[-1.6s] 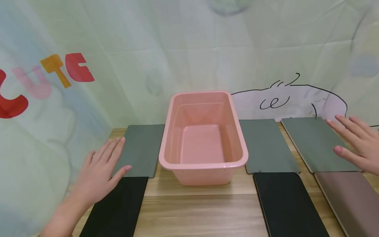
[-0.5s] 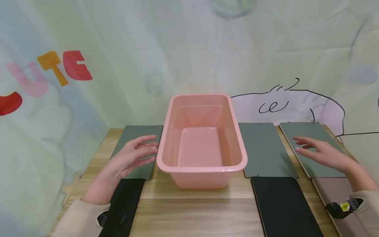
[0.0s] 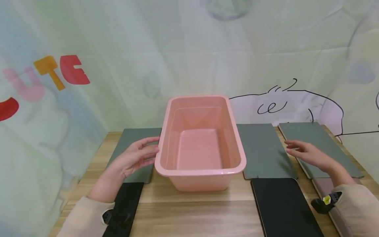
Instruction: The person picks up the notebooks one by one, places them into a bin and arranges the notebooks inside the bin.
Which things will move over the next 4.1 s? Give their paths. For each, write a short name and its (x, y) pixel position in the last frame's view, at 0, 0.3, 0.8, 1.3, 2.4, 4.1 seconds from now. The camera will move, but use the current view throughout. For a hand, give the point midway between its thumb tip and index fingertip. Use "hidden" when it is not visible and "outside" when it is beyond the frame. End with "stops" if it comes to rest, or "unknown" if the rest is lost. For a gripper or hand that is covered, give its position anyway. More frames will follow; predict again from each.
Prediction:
right hand: (277, 145) (275, 146) (273, 146) (272, 147) (270, 151) (270, 147)

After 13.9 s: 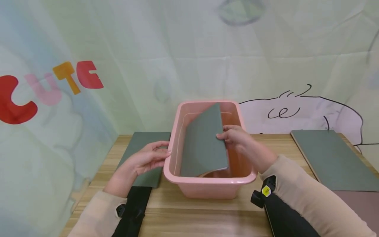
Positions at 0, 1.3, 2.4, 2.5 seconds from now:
gray-green notebook: (205, 143) (203, 149) (209, 157) (209, 157)
right hand: (209, 133) (205, 142) (217, 122) (220, 119)

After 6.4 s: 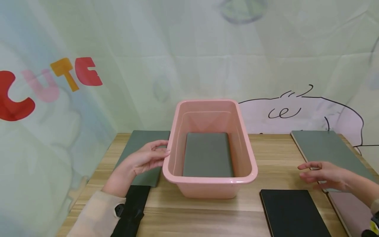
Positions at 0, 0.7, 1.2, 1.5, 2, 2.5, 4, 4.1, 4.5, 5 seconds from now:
right hand: (291, 170) (299, 185) (298, 189) (299, 193) (301, 199) (302, 204) unknown

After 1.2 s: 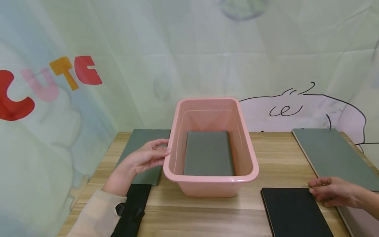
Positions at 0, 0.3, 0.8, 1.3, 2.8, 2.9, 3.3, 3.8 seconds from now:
right hand: (299, 188) (300, 191) (303, 198) (304, 202) unknown

